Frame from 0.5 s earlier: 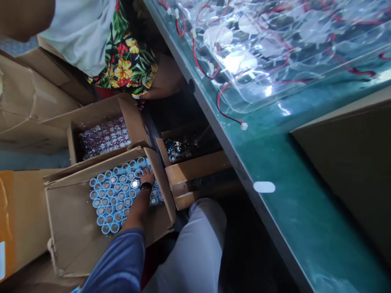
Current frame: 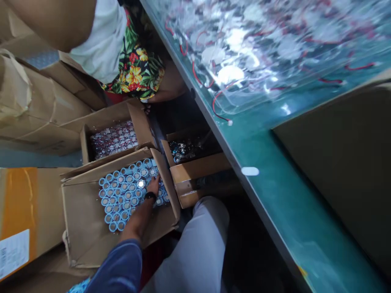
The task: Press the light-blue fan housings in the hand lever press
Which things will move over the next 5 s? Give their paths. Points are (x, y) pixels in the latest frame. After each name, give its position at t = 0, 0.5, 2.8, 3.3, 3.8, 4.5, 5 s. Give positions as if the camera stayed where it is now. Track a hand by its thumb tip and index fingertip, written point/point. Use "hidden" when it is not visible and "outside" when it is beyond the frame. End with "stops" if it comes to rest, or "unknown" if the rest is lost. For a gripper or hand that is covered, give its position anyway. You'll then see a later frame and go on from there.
second bunch of light-blue fan housings: (154, 177) (160, 241) hidden hidden hidden hidden hidden
third bunch of light-blue fan housings: hidden hidden hidden (142, 199) (163, 232) hidden hidden
left hand: (161, 183)/(159, 177) (164, 249)/(150, 224) (146, 190)/(142, 188) (149, 195)/(145, 192) (168, 240)/(155, 212) unknown

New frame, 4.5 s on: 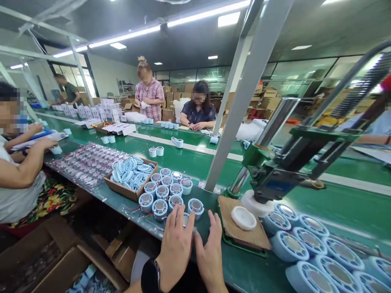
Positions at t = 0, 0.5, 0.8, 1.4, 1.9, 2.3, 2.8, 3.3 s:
third bunch of light-blue fan housings: (182, 220) (180, 206) hidden hidden hidden hidden hidden hidden
light-blue fan housing: hidden hidden (185, 210) (215, 237) (238, 254) (224, 245) (220, 241) (218, 240)
light-blue slotted ring cover: hidden hidden hidden (162, 177) (201, 236) (224, 241) (220, 238) (218, 238)
left hand: (184, 227)/(194, 210) (187, 216)/(194, 199) (153, 194)/(164, 184) (159, 179)/(160, 177) (193, 243)/(205, 227) (220, 250)/(221, 219) (217, 249)/(212, 217) (219, 247)/(210, 219)
right hand: (198, 228)/(207, 212) (192, 211)/(193, 196) (192, 224)/(187, 205) (215, 246)/(208, 236) (241, 265)/(235, 251) (225, 255)/(229, 228) (221, 251)/(234, 226) (224, 255)/(221, 225)

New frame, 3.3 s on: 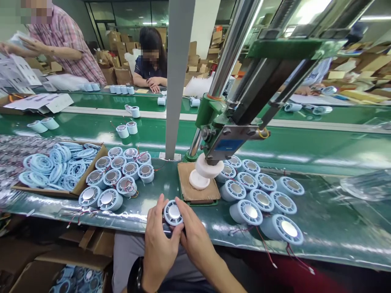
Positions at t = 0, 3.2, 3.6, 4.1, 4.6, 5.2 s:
light-blue fan housing: (173, 214) outside (352, 249) hidden hidden hidden
light-blue slotted ring cover: (173, 212) outside (358, 242) hidden hidden hidden
left hand: (175, 219)/(164, 196) (101, 278)/(103, 273) (47, 269)/(66, 253) (153, 195)/(147, 195) (116, 174)/(114, 168) (132, 174)/(134, 171)
right hand: (181, 222)/(175, 199) (331, 216)/(345, 209) (335, 201)/(336, 204) (76, 256)/(64, 230) (82, 232)/(77, 198) (151, 203)/(152, 192)

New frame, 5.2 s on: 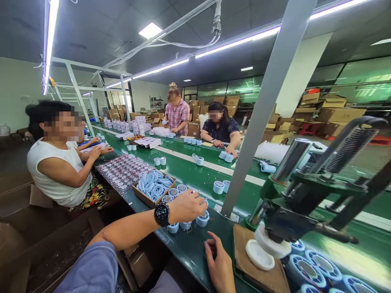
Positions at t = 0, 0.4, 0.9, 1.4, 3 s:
light-blue fan housing: (218, 187) (218, 187) (226, 188) hidden (219, 266)
light-blue slotted ring cover: hidden hidden hidden (160, 179) (219, 263)
left hand: (201, 209)/(202, 207) (176, 183)/(177, 181) (167, 183)/(166, 183) (164, 181)/(166, 180) (219, 276)/(220, 247)
right hand: (206, 242)/(206, 233) (209, 244)/(207, 238) (208, 178)/(212, 174) (209, 176)/(213, 173) (221, 277)/(223, 256)

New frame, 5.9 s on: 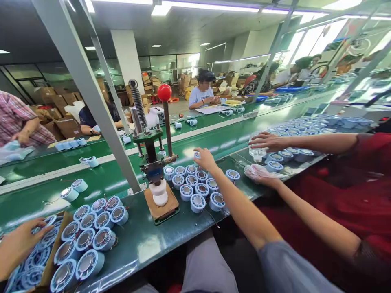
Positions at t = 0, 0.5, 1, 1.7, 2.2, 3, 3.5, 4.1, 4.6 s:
light-blue fan housing: (162, 155) (167, 153) (166, 179) (164, 234) (148, 239) (147, 239) (142, 222) (159, 195) (160, 197)
light-blue slotted ring cover: hidden hidden (140, 240) (140, 235) (147, 237) (147, 237) (143, 219) (158, 191) (159, 193)
right hand: (194, 162)/(195, 155) (172, 148)/(175, 145) unknown

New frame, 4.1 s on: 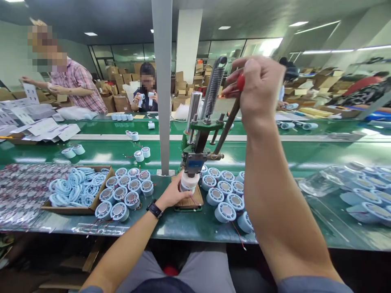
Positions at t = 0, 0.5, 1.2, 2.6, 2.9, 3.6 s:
light-blue fan housing: (188, 184) (188, 186) (188, 186) (305, 200) (294, 202) (294, 202)
light-blue slotted ring cover: (189, 180) (189, 182) (189, 182) (307, 198) (295, 200) (295, 200)
light-blue fan housing: (139, 155) (139, 155) (143, 149) (155, 200) (155, 200) (158, 206)
light-blue fan housing: (146, 152) (146, 152) (147, 149) (164, 189) stops
light-blue slotted ring cover: hidden hidden hidden hidden (111, 192) (149, 224)
left hand: (193, 192)/(189, 175) (135, 145)/(131, 135) (147, 155)/(148, 147) unknown

